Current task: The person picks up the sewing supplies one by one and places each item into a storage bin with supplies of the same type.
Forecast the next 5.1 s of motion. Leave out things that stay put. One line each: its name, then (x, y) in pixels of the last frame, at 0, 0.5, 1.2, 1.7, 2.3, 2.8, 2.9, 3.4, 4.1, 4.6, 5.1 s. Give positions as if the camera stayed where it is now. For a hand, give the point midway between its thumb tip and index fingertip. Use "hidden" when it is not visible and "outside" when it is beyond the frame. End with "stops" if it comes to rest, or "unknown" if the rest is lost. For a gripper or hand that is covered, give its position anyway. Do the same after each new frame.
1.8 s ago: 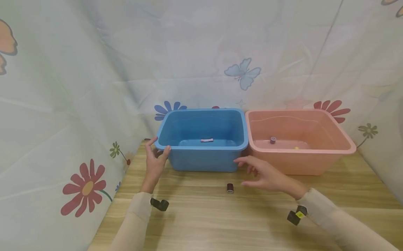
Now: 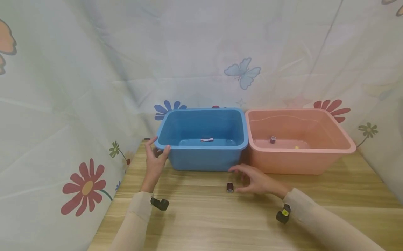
right hand: (228, 179) (227, 181) (225, 184) stops

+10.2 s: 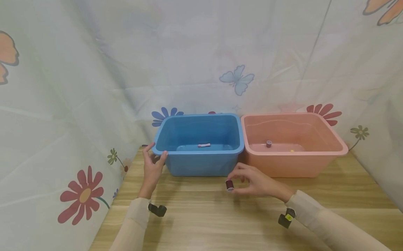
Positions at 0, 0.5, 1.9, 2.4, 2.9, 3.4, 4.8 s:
dark maroon thread spool: (230, 185) (230, 183) (233, 179) (234, 176) (236, 172) (237, 168) (244, 155)
right hand: (225, 185) (225, 182) (228, 179) (229, 176) (231, 173) (232, 168) (238, 156)

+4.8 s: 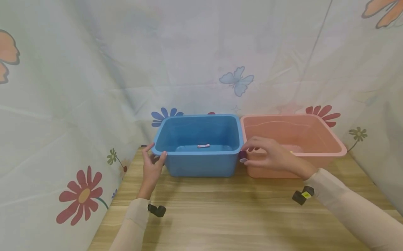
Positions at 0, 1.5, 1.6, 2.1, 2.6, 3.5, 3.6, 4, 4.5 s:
dark maroon thread spool: (243, 156) (251, 139) (252, 138) (254, 132) (256, 128) (260, 121) (261, 120) (264, 117) (267, 115)
right hand: (237, 157) (246, 141) (247, 140) (250, 131) (251, 130) (254, 124) (255, 123) (257, 120) (262, 117)

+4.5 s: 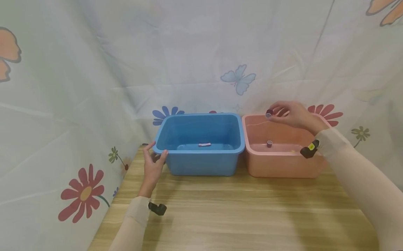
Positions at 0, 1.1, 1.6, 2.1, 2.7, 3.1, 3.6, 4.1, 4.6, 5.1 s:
dark maroon thread spool: (269, 114) (277, 111) (280, 111) (282, 112) (283, 116) (282, 117) (283, 118) (283, 119) (274, 148) (274, 148)
right hand: (263, 116) (270, 114) (273, 114) (275, 115) (275, 117) (275, 119) (275, 121) (276, 122) (276, 120) (276, 118)

